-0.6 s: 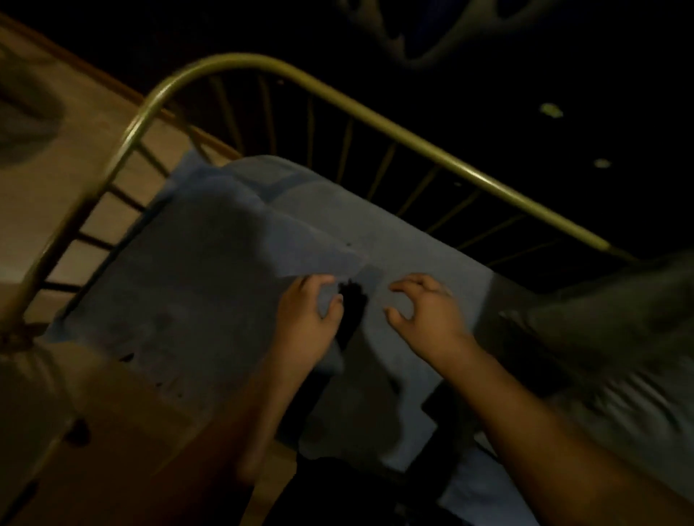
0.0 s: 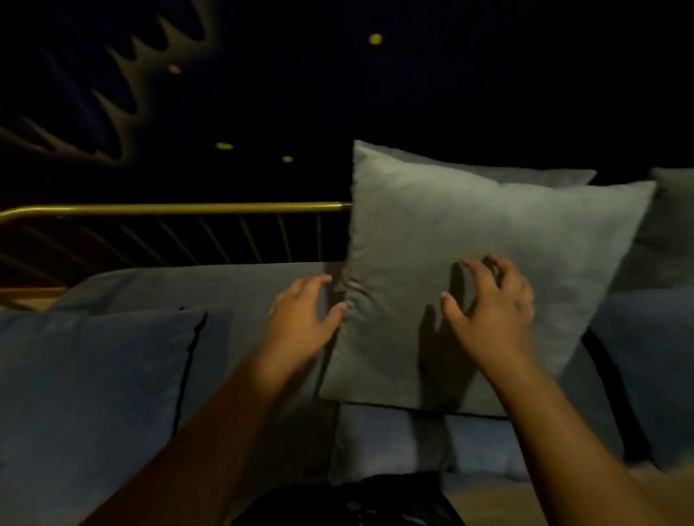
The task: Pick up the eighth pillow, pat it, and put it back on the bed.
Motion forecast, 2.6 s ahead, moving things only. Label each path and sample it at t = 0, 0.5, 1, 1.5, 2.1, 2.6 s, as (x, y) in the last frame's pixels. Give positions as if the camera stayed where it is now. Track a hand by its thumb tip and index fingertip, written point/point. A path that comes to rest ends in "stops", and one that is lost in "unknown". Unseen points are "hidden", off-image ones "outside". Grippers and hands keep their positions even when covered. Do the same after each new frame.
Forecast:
light gray square pillow: (477, 284) (432, 288) (410, 283) (207, 249) (40, 191) (7, 203)
left hand: (346, 300)/(329, 278) (398, 272)/(363, 245) (353, 268)/(316, 242) (119, 273)/(52, 239) outside outside
right hand: (445, 294)/(466, 263) (531, 299)/(605, 261) (500, 296)/(585, 255) (236, 262)/(300, 193) (84, 237)/(119, 183) (54, 188)/(61, 136)

